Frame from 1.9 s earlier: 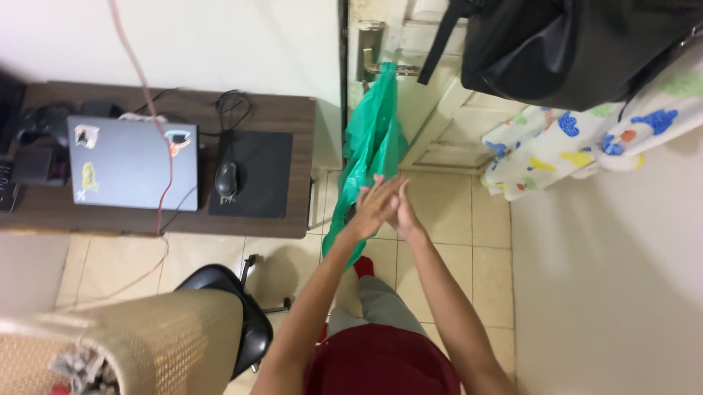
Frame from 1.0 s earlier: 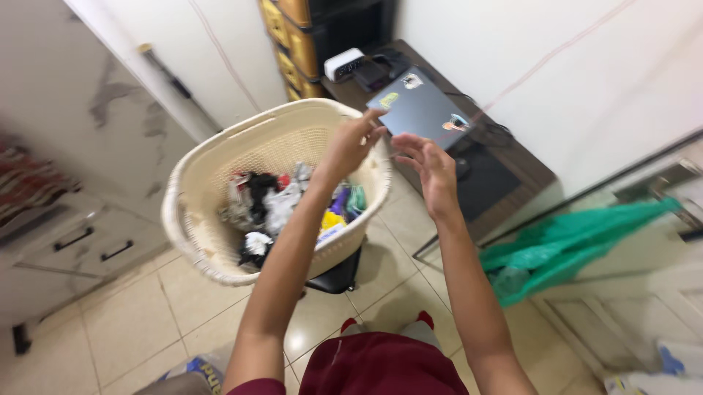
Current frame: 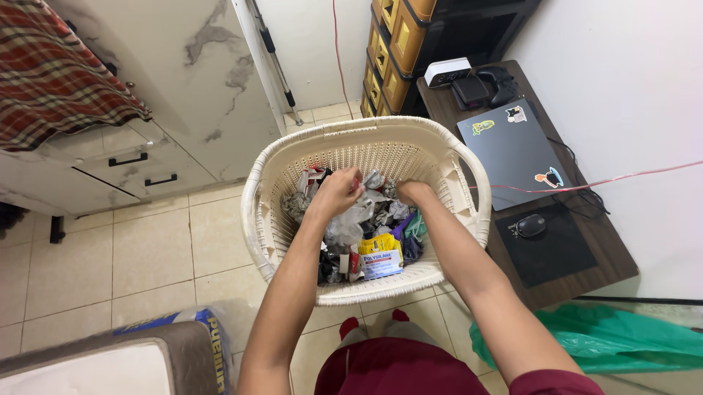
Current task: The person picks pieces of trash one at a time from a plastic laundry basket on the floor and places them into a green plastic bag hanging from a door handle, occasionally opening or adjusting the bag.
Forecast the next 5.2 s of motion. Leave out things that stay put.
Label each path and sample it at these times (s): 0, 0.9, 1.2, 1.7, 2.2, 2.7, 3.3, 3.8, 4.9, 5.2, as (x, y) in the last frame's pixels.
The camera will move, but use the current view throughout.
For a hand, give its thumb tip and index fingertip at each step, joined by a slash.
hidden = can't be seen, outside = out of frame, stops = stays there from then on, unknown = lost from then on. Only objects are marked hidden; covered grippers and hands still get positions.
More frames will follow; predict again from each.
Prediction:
green plastic bag: (610, 340) (610, 340) (610, 340) (610, 340) (612, 359) (604, 361) (601, 358) (588, 369) (613, 365) (619, 346)
small clear zip bag: hidden (381, 183) (437, 199) (615, 328) outside (569, 385) hidden hidden hidden hidden
left hand: (364, 189)/(358, 180) (379, 175)/(378, 169) (436, 193)/(438, 186) (641, 333)/(629, 317) (582, 365)/(598, 367) (586, 375)/(597, 352) (571, 376)/(585, 357) (569, 363)/(582, 338) (588, 360)/(599, 348) (632, 292)/(613, 288)
right hand: (406, 197)/(404, 193) (401, 182)/(394, 179) (462, 202)/(461, 188) (620, 337)/(625, 337) outside (574, 383)/(574, 391) (562, 384)/(575, 370) outside (603, 389)/(638, 393) (624, 309)/(654, 303)

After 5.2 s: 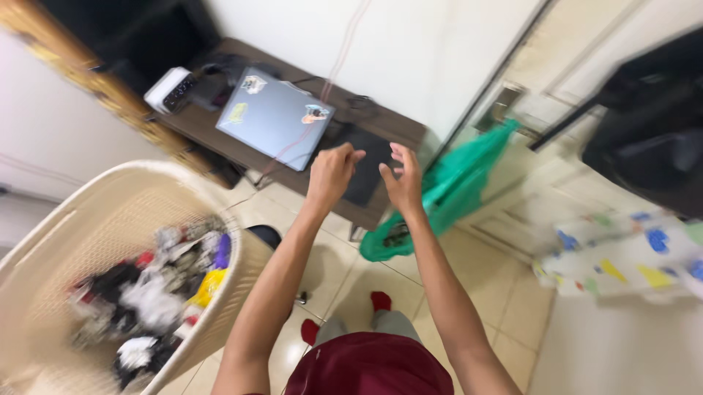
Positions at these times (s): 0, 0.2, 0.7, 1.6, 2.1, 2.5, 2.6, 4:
mint green face mask: (233, 238) (233, 238) (233, 238) (233, 238) (171, 224) (142, 232) (139, 230) (392, 177)
left hand: (360, 154)/(352, 161) (228, 149)/(225, 137) (135, 232)/(130, 237) (152, 236)/(142, 239) (161, 240)/(138, 230) (129, 222)/(130, 219) (126, 220)/(128, 218) (394, 178)/(388, 147)
right hand: (380, 167)/(391, 145) (268, 152)/(269, 125) (149, 224)/(161, 218) (233, 227)/(235, 226) (164, 201)/(182, 202) (136, 177)/(146, 190) (131, 182)/(134, 189) (399, 181)/(396, 167)

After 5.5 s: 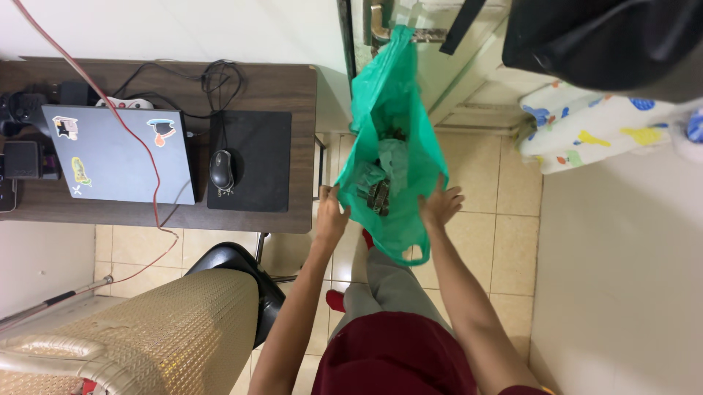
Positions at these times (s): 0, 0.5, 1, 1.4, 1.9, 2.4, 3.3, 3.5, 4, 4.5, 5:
green plastic bag: (390, 159) (386, 161) (389, 164) (381, 155) (369, 123) stops
purple cat food pouch: (150, 349) (150, 349) (150, 349) (150, 349) (150, 349) (150, 349) (150, 349) (150, 349) (149, 361) (96, 382) outside
left hand: (349, 208)/(339, 185) (349, 213)/(335, 193) (348, 218)/(337, 196) (360, 212)/(349, 187) (288, 197)/(279, 202) outside outside outside outside outside outside
right hand: (421, 196)/(444, 171) (415, 223)/(438, 199) (420, 226)/(440, 211) (396, 218)/(410, 207) (320, 192)/(322, 180) outside (147, 328)/(150, 324) (150, 328)/(148, 327) (146, 336)/(145, 335) (83, 347)/(71, 357) outside

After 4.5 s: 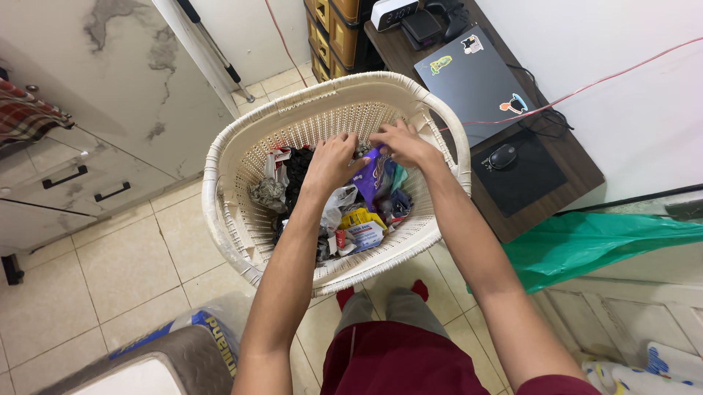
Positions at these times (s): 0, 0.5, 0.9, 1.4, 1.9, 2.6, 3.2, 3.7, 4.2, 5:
green plastic bag: (588, 247) (588, 247) (588, 247) (588, 247) (588, 247) (588, 247) (572, 254) (578, 264) (563, 264) (584, 245)
purple cat food pouch: (372, 176) (370, 160) (357, 142) (350, 127) (377, 96) outside (567, 296) (544, 270) stops
left hand: (368, 162)/(354, 147) (357, 146)/(347, 130) (340, 123)/(330, 112) (315, 103)/(301, 93) (331, 100)/(324, 102) (669, 236)/(679, 225) (544, 287)/(549, 262) (537, 288)/(539, 266) (538, 287)/(544, 264) (612, 214)/(602, 212)
right hand: (389, 153)/(374, 148) (380, 124)/(377, 114) (380, 125)/(385, 102) (383, 127)/(386, 115) (429, 113)/(432, 102) outside (597, 320)/(599, 325) (568, 276)/(583, 284) (533, 308)/(543, 308) (586, 222)/(591, 219)

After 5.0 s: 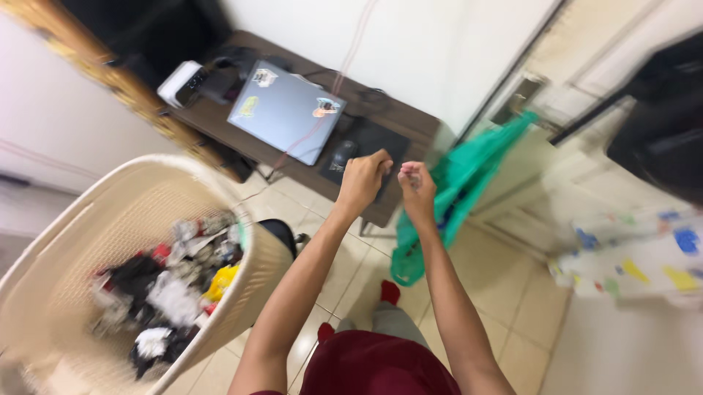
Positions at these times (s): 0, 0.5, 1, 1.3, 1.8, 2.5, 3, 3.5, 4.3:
crumpled blue and white wrapper: hidden hidden hidden hidden hidden hidden (169, 241) (146, 239) (129, 243)
left hand: (390, 163)/(384, 166) (149, 189)/(145, 193) (129, 250)/(126, 251) (142, 246)/(137, 247) (145, 246)/(139, 246) (151, 244)/(148, 244) (168, 261)/(138, 237) (148, 248)/(138, 240) (129, 237)/(129, 246)
right hand: (400, 174)/(403, 168) (192, 176)/(194, 173) (171, 242)/(171, 245) (212, 238)/(217, 239) (247, 236)/(235, 241) (230, 242)/(216, 241) (185, 241)/(167, 243) (188, 226)/(186, 225) (234, 247)/(228, 251)

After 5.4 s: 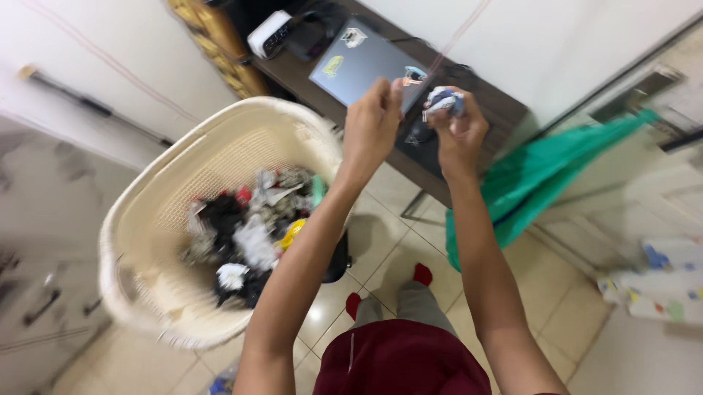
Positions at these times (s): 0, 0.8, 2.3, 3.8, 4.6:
crumpled blue and white wrapper: (444, 103) (510, 243) hidden hidden hidden
left hand: (401, 91)/(393, 108) (514, 223)/(516, 200) (458, 103)/(453, 94) (232, 178)/(229, 175) (285, 188)/(231, 157)
right hand: (435, 111)/(440, 96) (506, 229)/(507, 236) (462, 104)/(457, 105) (279, 187)/(274, 182) (242, 138)/(256, 147)

